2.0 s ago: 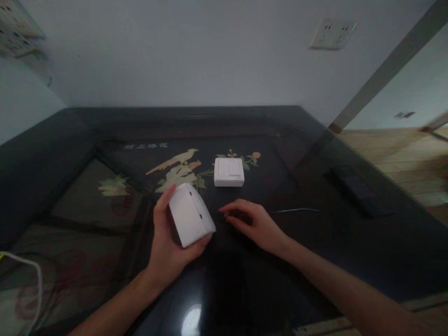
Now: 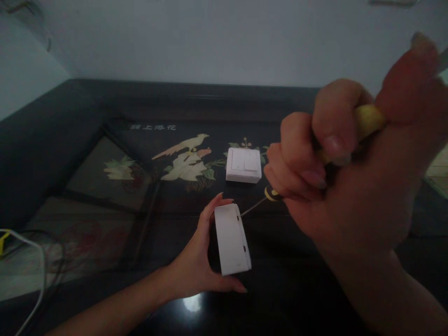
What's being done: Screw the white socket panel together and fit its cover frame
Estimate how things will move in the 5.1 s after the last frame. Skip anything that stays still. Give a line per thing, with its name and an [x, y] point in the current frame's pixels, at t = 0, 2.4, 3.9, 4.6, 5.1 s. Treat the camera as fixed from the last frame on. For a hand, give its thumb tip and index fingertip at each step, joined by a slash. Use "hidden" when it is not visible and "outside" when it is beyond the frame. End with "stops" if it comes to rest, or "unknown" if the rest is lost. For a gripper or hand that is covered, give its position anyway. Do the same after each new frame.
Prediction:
white socket panel with box: [232, 239] [234, 259] [228, 236] [221, 223] [222, 224]
white cover frame: [244, 236] [255, 274] [244, 228] [236, 217] [238, 218]
left hand: [247, 296]/[219, 196] [244, 304]/[231, 212] [243, 271]/[215, 190] [241, 257]/[210, 184] [241, 256]/[214, 191]

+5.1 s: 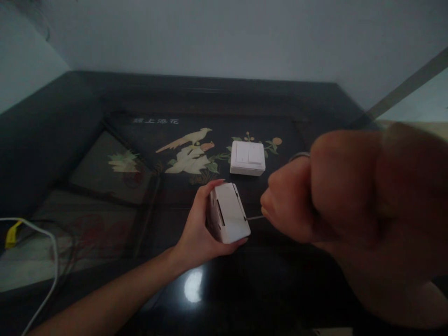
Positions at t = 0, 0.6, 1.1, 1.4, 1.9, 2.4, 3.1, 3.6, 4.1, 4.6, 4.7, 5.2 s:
white socket panel with box: [229, 213] [232, 220] [220, 211] [218, 210] [220, 211] [221, 210] [223, 208] [238, 208] [245, 220] [254, 227] stops
yellow and black screwdriver: hidden hidden hidden [340, 150] [316, 160] [291, 164] [291, 164] [286, 166] [379, 163] [360, 209] [354, 211] [356, 209]
white cover frame: [243, 209] [245, 215] [322, 178] [399, 140] [399, 140] [372, 142] [332, 202] [314, 203] stops
left hand: [248, 242]/[220, 182] [248, 248]/[226, 189] [235, 238]/[208, 175] [228, 224]/[210, 175] [228, 221]/[216, 179] [227, 221]/[223, 183] [226, 221]/[217, 194] [232, 226]/[229, 192] [240, 254]/[240, 209] [238, 250]/[243, 198] stops

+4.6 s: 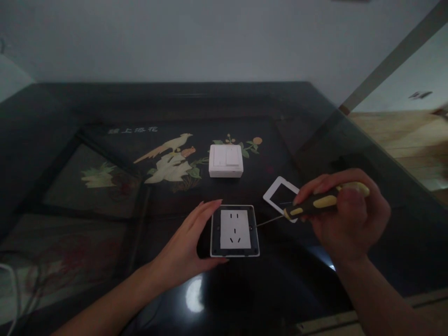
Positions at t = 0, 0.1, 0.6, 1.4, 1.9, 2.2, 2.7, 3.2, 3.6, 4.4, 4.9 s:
white socket panel with box: [234, 231] [234, 232] [233, 230] [227, 221] stops
yellow and black screwdriver: [318, 203] [314, 205] [315, 204] [256, 187] [254, 181] [255, 175] [252, 175] [251, 180] [251, 185] [251, 175] [252, 179]
left hand: [222, 256]/[220, 203] [222, 256]/[221, 203] [221, 254]/[222, 205] [219, 245]/[215, 202] [218, 243]/[214, 201] [218, 242]/[215, 200] [218, 242]/[214, 201] [218, 243]/[214, 201] [217, 243]/[214, 201] [217, 242]/[213, 197] [221, 247]/[211, 195]
right hand: [343, 183]/[322, 194] [334, 184]/[316, 195] [335, 185]/[317, 195] [230, 186]/[247, 186] [221, 180]/[258, 185] [230, 176]/[242, 181] [238, 177]/[240, 176] [242, 181]/[219, 171] [253, 187]/[217, 184] [249, 174]/[226, 155] [239, 176]/[229, 170]

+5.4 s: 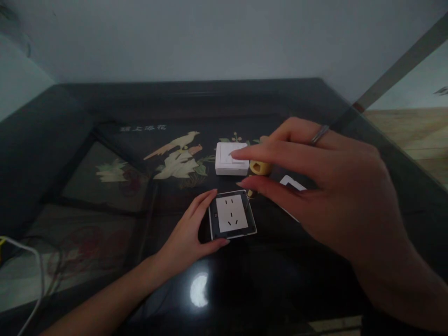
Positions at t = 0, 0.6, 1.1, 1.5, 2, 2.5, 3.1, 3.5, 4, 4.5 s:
right hand: [252, 168]/[234, 152] [251, 171]/[234, 149] [253, 168]/[236, 153] [244, 174]/[236, 174] [245, 180]/[242, 179] [246, 175]/[234, 164] [264, 171]/[238, 161] [247, 167]/[235, 157] [245, 170]/[235, 154] [256, 170]/[236, 156]

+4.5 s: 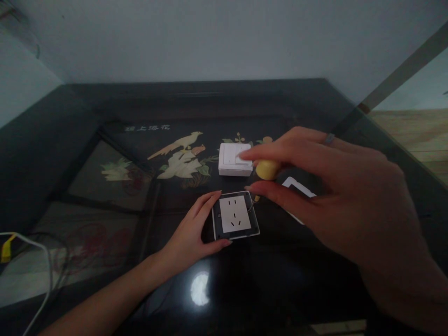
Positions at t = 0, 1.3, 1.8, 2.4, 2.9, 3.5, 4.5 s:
white socket panel with box: [236, 216] [235, 216] [235, 216] [235, 216] [236, 218] [241, 250] [240, 212]
yellow and black screwdriver: [265, 174] [260, 180] [267, 177] [267, 178] [251, 169] [199, 175] [205, 174]
left hand: [227, 237]/[222, 192] [225, 237]/[221, 193] [226, 238]/[222, 193] [226, 237]/[222, 193] [222, 228]/[223, 195] [210, 174]/[198, 156] [212, 170]/[216, 153]
right hand: [261, 172]/[241, 158] [251, 183]/[234, 168] [265, 172]/[245, 167] [270, 184]/[240, 167] [244, 186]/[244, 133] [244, 192]/[248, 150] [241, 230]/[233, 192]

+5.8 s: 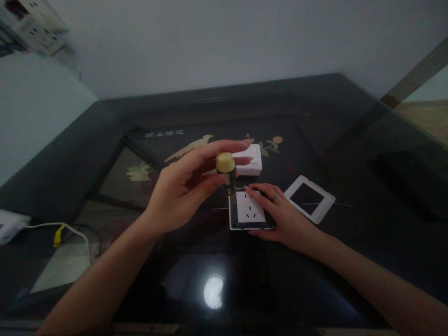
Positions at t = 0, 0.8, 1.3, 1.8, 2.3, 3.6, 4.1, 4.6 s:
left hand: [230, 178]/[241, 150] [242, 184]/[249, 162] [238, 182]/[251, 153] [240, 185]/[246, 159] [229, 188]/[250, 133] [233, 178]/[253, 147] [233, 176]/[253, 151] [229, 174]/[258, 139]

